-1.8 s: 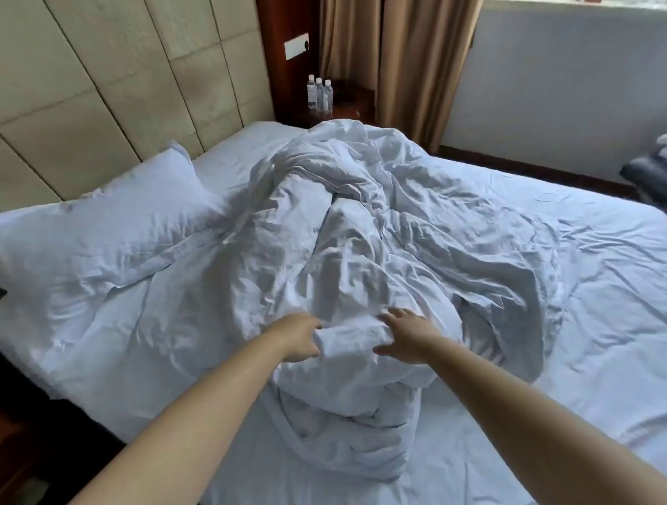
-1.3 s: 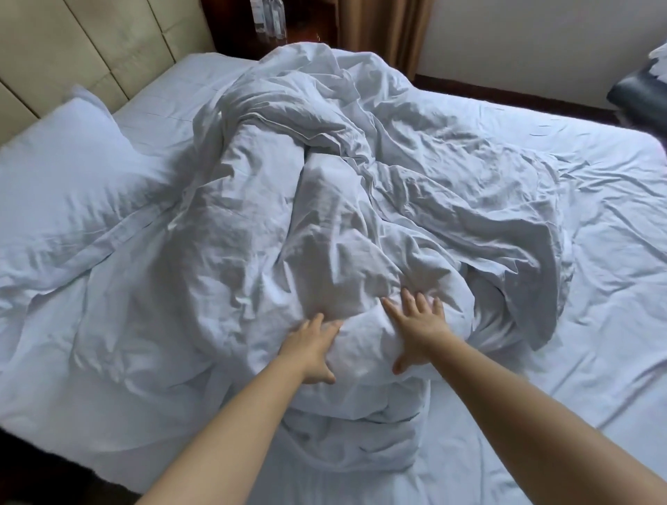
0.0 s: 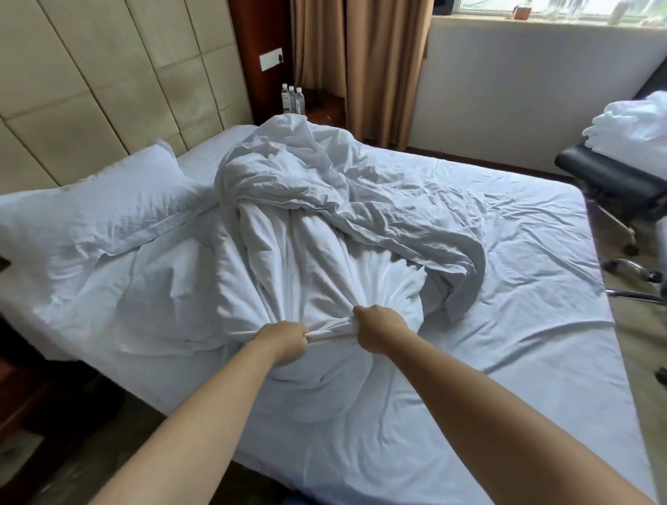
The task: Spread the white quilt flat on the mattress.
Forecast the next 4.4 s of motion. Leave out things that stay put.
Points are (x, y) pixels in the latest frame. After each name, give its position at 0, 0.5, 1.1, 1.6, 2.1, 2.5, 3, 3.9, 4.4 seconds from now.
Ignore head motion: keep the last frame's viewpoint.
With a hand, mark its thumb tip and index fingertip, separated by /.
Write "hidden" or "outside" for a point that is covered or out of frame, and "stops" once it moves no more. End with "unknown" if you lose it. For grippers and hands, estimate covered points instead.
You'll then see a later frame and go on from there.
white quilt: (328, 250) (314, 231) (289, 217) (300, 220) (305, 250) (305, 250) (299, 264) (414, 373) (449, 416)
left hand: (299, 337)/(302, 344) (286, 307)/(287, 298) (272, 285)/(277, 285) (274, 343)/(279, 304) (284, 430)/(290, 383) (306, 424)/(318, 376) (304, 399)/(314, 388) outside outside
right hand: (368, 322)/(360, 314) (348, 284)/(346, 274) (303, 312)/(313, 296) (311, 335)/(311, 306) (329, 401)/(318, 364) (337, 412)/(328, 375) (340, 419)/(332, 384) outside/(462, 503) outside

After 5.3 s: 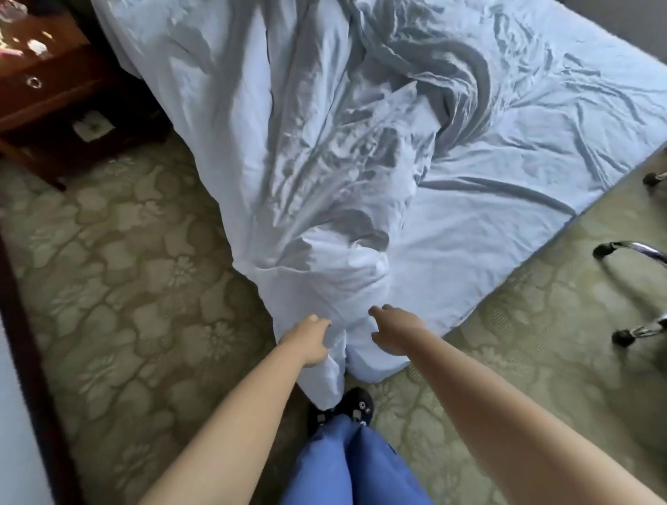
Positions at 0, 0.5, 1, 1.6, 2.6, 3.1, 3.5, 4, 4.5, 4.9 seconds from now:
white quilt: (333, 125) (341, 162) (351, 107) (480, 147) (340, 127) (340, 127) (340, 127) (340, 127) (340, 127) (364, 114)
left hand: (322, 345)/(329, 317) (329, 307)/(337, 287) (363, 294)/(370, 283) (458, 386)/(461, 354) (482, 443)/(480, 392) (518, 355)/(514, 315) (506, 264)/(504, 245) (511, 164)/(503, 157) (510, 116)/(473, 139) (528, 91)/(531, 97)
right hand: (378, 328)/(373, 311) (368, 322)/(372, 309) (440, 241)/(396, 241) (562, 288)/(548, 270) (595, 372)/(571, 343) (589, 319)/(571, 278) (563, 253)/(551, 229) (553, 165)/(542, 152) (545, 136)/(525, 118) (550, 131)/(535, 89)

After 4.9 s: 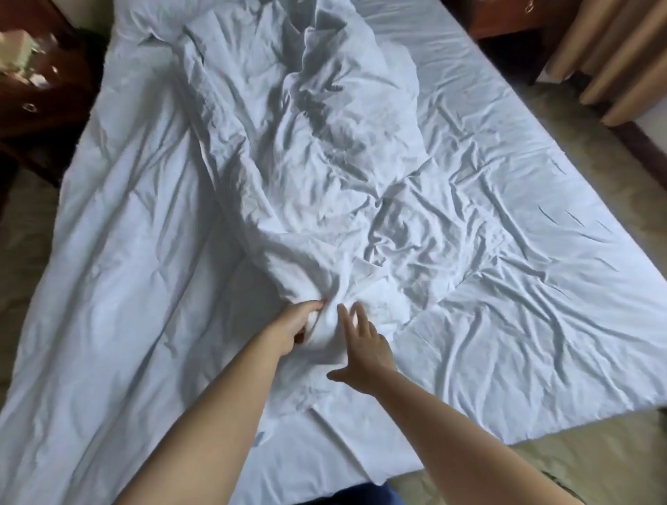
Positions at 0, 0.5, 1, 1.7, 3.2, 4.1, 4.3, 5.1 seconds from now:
white quilt: (261, 219) (259, 208) (256, 181) (271, 176) (237, 241) (371, 357) (372, 356) (381, 408)
left hand: (327, 303)/(325, 313) (314, 338)/(306, 352) (365, 31)/(351, 44) (322, 251)/(329, 239) (302, 343)/(302, 331) outside/(434, 473) outside/(437, 477) outside
right hand: (329, 370)/(342, 302) (349, 351)/(363, 355) (426, 64)/(432, 43) (370, 236)/(381, 210) (364, 320)/(366, 325) (546, 468)/(577, 489) (538, 459)/(567, 476) outside

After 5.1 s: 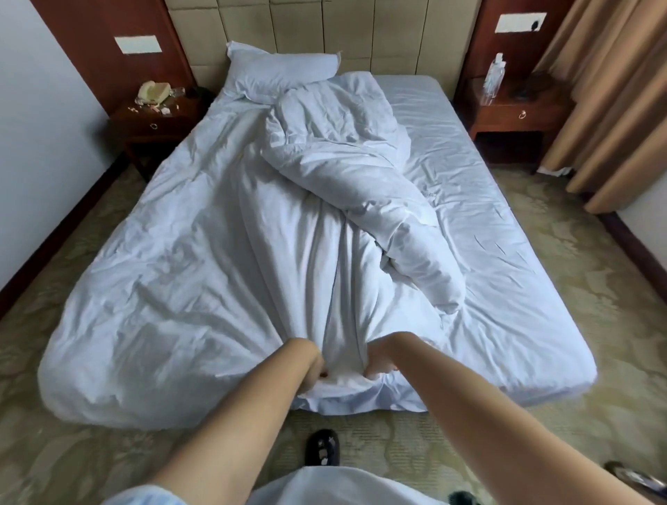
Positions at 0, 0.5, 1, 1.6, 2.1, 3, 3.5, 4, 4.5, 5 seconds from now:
white quilt: (281, 245) (281, 245) (281, 245) (281, 245) (284, 249) (313, 239) (326, 234) (332, 256) (326, 261) (345, 250)
left hand: (297, 385)/(315, 369) (309, 352)/(331, 331) (333, 307)/(354, 285) (394, 273)/(394, 260) (395, 263)/(394, 247) (446, 223)/(410, 220) (499, 214)/(495, 214) (527, 255)/(520, 262) (519, 263)/(513, 265) (586, 250)/(565, 249)
right hand: (374, 372)/(386, 367) (383, 349)/(371, 332) (387, 309)/(380, 291) (423, 257)/(418, 232) (426, 244)/(414, 236) (483, 271)/(468, 274) (554, 273)/(549, 273) (530, 205)/(532, 194) (508, 221)/(511, 227) (555, 195)/(537, 201)

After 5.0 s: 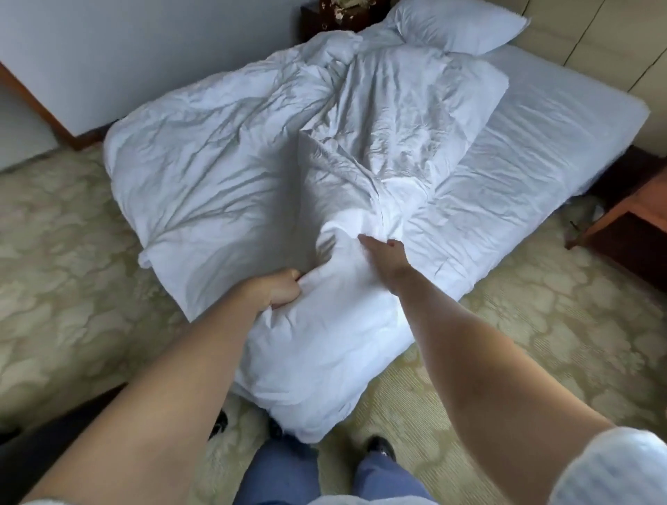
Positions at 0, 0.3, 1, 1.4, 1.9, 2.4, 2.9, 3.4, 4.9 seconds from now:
white quilt: (297, 193) (297, 197) (315, 204) (342, 224) (340, 223) (322, 206) (322, 206) (322, 206) (352, 170)
left hand: (294, 289)/(307, 283) (291, 317)/(304, 321) (394, 417)/(382, 354) (480, 471)/(482, 456) (443, 502)/(447, 486) (447, 434)/(448, 407) (477, 344)/(466, 329) (472, 241)/(461, 237) (470, 145)/(462, 155)
right hand: (355, 236)/(378, 245) (348, 266)/(358, 279) (416, 325)/(414, 336) (547, 410)/(527, 412) (511, 469)/(493, 467) (506, 416)/(499, 387) (528, 323)/(517, 303) (515, 231)/(503, 220) (491, 139)/(466, 112)

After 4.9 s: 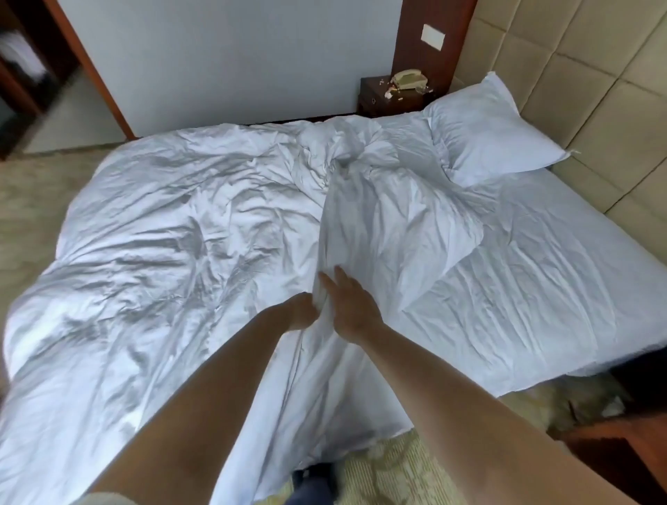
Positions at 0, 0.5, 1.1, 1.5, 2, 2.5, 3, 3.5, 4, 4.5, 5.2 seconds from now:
white quilt: (250, 266) (256, 303) (253, 306) (287, 334) (312, 355) (253, 304) (253, 304) (258, 283) (251, 293) (282, 306) (323, 303)
left hand: (314, 308)/(312, 312) (366, 421)/(364, 437) (377, 408)/(375, 415) outside outside (425, 453)/(421, 428) (403, 287)/(388, 272) (406, 261)/(392, 263) (451, 233)/(440, 245) (546, 302)/(530, 290) (638, 340)/(642, 335)
right hand: (342, 310)/(322, 267) (400, 392)/(366, 346) (419, 377)/(419, 367) (536, 481)/(524, 463) outside (503, 420)/(465, 399) (445, 279)/(429, 270) (422, 243)/(397, 233) (433, 221)/(420, 220) (548, 261)/(532, 261) outside/(645, 331)

